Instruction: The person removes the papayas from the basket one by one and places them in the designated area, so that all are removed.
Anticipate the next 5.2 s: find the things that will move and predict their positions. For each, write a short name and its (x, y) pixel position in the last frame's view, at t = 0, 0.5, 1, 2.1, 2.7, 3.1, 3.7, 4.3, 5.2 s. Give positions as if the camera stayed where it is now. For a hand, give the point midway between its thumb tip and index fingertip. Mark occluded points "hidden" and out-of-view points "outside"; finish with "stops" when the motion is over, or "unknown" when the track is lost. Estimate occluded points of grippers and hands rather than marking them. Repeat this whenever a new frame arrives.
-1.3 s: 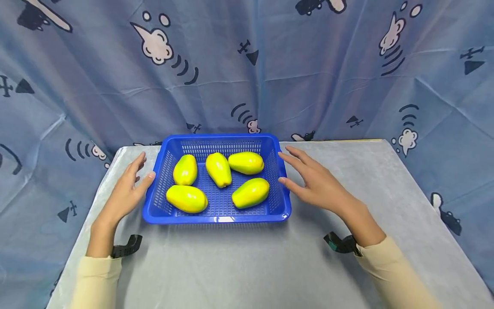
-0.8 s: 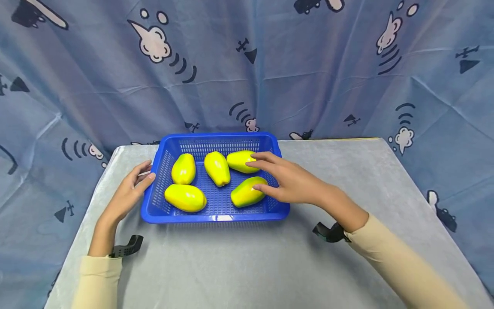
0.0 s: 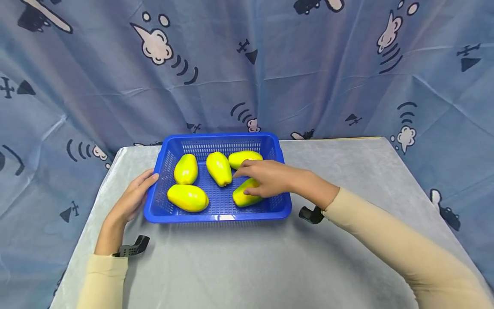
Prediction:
yellow papaya: (250, 192) (250, 194) (248, 195) (249, 187) (253, 170) (260, 165) (278, 159) (296, 158) (300, 166)
right hand: (246, 187) (243, 194) (250, 196) (251, 187) (257, 168) (266, 162) (287, 153) (308, 151) (310, 160)

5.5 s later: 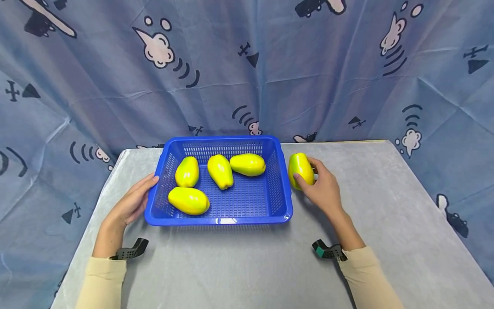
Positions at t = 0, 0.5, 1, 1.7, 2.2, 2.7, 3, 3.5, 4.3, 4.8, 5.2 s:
right hand: (310, 166) (311, 168) (311, 169) (311, 168) (310, 167) (307, 163) (301, 156) (283, 152) (255, 154) (235, 155) (228, 159)

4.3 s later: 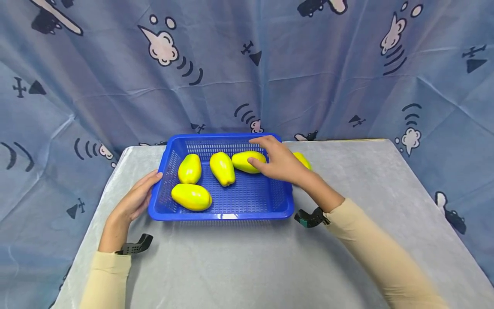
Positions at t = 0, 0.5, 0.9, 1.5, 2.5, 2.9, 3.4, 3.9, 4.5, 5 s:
yellow papaya: (222, 169) (222, 169) (222, 169) (222, 168) (220, 171) (221, 170) (224, 166) (234, 162) (249, 156) (268, 158)
right hand: (257, 151) (237, 153) (230, 156) (224, 161) (224, 166) (225, 164) (229, 160) (240, 156) (259, 150) (279, 152)

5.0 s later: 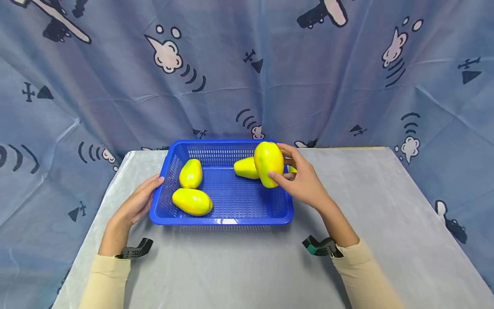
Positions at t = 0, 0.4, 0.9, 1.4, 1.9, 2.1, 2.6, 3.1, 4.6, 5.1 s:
yellow papaya: (269, 164) (284, 164) (304, 158) (315, 156) (322, 159) (323, 162) (322, 167) stops
right hand: (280, 158) (295, 159) (315, 153) (327, 152) (333, 154) (334, 156) (333, 162) (331, 164) (332, 161) (328, 154)

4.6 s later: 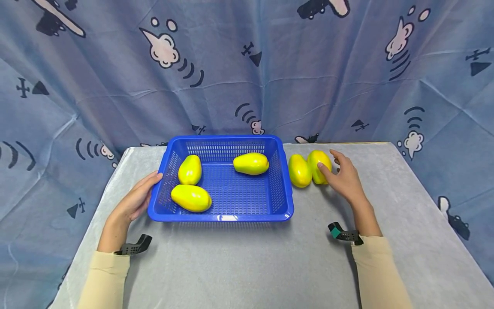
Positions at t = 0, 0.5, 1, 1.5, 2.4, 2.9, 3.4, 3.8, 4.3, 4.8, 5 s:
right hand: (333, 157) (329, 150) (314, 144) (298, 143) (263, 151) (254, 156) (247, 160) (246, 163) (251, 163) stops

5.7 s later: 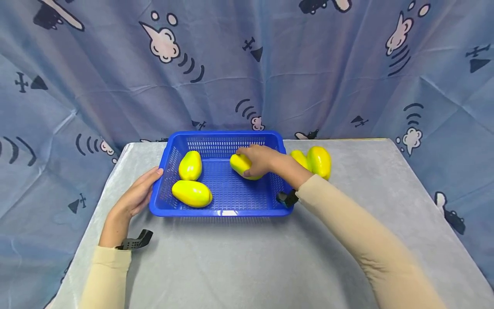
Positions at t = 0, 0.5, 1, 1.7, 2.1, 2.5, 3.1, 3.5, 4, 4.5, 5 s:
yellow papaya: (245, 166) (244, 165) (246, 163) (254, 163) (268, 160) (287, 155) (310, 157) (321, 157) (330, 158) (343, 156) (346, 161)
right hand: (248, 164) (249, 162) (250, 161) (261, 160) (276, 156) (296, 152) (320, 154) (332, 154) (341, 152) (354, 152) (356, 156)

